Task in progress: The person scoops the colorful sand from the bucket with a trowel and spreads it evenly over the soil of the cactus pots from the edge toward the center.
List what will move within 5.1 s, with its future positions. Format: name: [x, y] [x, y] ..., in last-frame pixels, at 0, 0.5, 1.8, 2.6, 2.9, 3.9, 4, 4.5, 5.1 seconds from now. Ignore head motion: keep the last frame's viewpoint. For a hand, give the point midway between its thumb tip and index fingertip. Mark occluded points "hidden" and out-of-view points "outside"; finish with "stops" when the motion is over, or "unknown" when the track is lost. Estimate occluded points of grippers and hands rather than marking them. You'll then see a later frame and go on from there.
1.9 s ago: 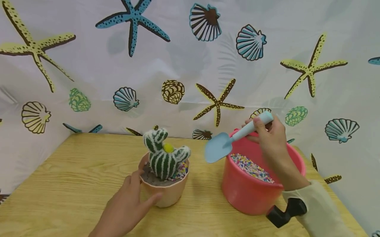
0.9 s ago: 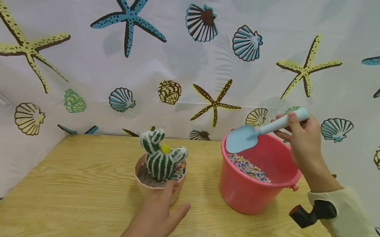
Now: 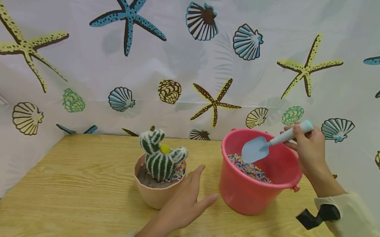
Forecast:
light blue plastic trowel: [270, 144] [273, 149] [273, 155] [262, 151] [259, 148] [256, 150] [257, 150] [269, 152] [258, 153]
left hand: [199, 171] [210, 162] [222, 151] stops
right hand: [273, 124] [274, 129] [262, 133] [257, 129] [256, 126] [252, 129] [253, 128] [258, 133] [254, 130]

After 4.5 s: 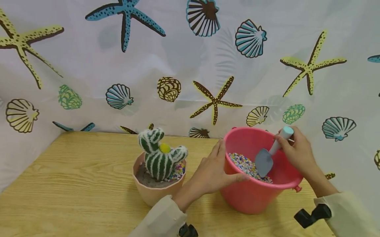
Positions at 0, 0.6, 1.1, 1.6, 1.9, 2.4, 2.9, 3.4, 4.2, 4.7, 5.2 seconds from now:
light blue plastic trowel: [271, 153] [259, 155] [257, 151] [260, 151] [263, 149] [265, 147] [266, 146] [261, 152] [266, 146] stops
right hand: [259, 133] [255, 131] [264, 131] [270, 132] [273, 132] [275, 132] [276, 132] [271, 134] [276, 131] stops

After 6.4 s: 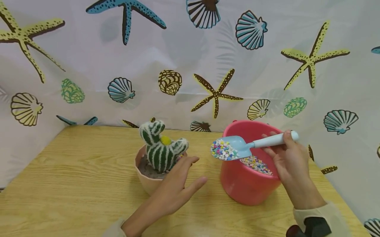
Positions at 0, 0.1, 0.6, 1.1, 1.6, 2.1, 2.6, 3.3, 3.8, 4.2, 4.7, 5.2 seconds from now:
light blue plastic trowel: [251, 145] [250, 145] [241, 147] [233, 146] [229, 145] [228, 144] [227, 143] [223, 141] [220, 141] [220, 142] [217, 140] [214, 140]
left hand: [192, 162] [190, 163] [177, 169] [156, 168] [142, 156] [145, 156] [148, 157] [147, 155] [149, 156] [147, 155] [149, 155] [150, 156]
right hand: [265, 127] [264, 127] [255, 127] [248, 126] [244, 126] [243, 127] [242, 124] [237, 124] [235, 123] [232, 123] [227, 121] [222, 120]

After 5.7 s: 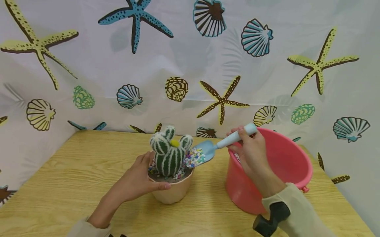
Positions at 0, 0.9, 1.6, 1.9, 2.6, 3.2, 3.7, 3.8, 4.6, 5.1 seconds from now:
light blue plastic trowel: [216, 147] [214, 143] [210, 141] [207, 147] [220, 144] [232, 142] [241, 139] [244, 138] [266, 138] [276, 142]
left hand: [156, 160] [155, 160] [155, 160] [155, 161] [149, 161] [144, 169] [148, 175] [150, 178] [172, 188] [184, 185]
right hand: [224, 126] [219, 120] [214, 121] [212, 124] [226, 121] [239, 117] [251, 115] [253, 115] [277, 116] [286, 121]

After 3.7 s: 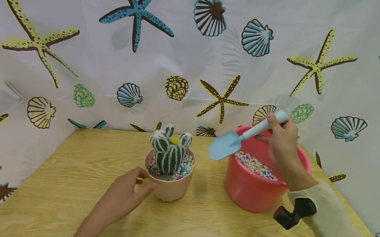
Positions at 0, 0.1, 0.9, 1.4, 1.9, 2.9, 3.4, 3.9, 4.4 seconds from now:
light blue plastic trowel: [241, 138] [243, 137] [265, 137] [275, 140] [277, 145] [280, 152] [279, 156] [277, 156] [279, 151]
left hand: [148, 173] [150, 176] [172, 186] [184, 183] [191, 178] [209, 162] [215, 155] [219, 150] [224, 148]
right hand: [250, 114] [253, 114] [276, 116] [285, 120] [284, 124] [280, 128] [272, 130] [267, 131] [269, 127]

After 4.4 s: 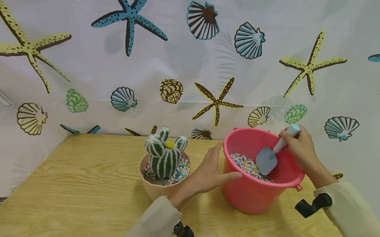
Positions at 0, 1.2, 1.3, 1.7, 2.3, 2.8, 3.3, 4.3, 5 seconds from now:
light blue plastic trowel: [274, 152] [256, 148] [256, 148] [262, 151] [277, 154] [263, 155] [260, 154] [263, 150] [265, 147]
right hand: [264, 128] [250, 126] [249, 127] [257, 128] [265, 131] [260, 130] [262, 130] [268, 130] [273, 128]

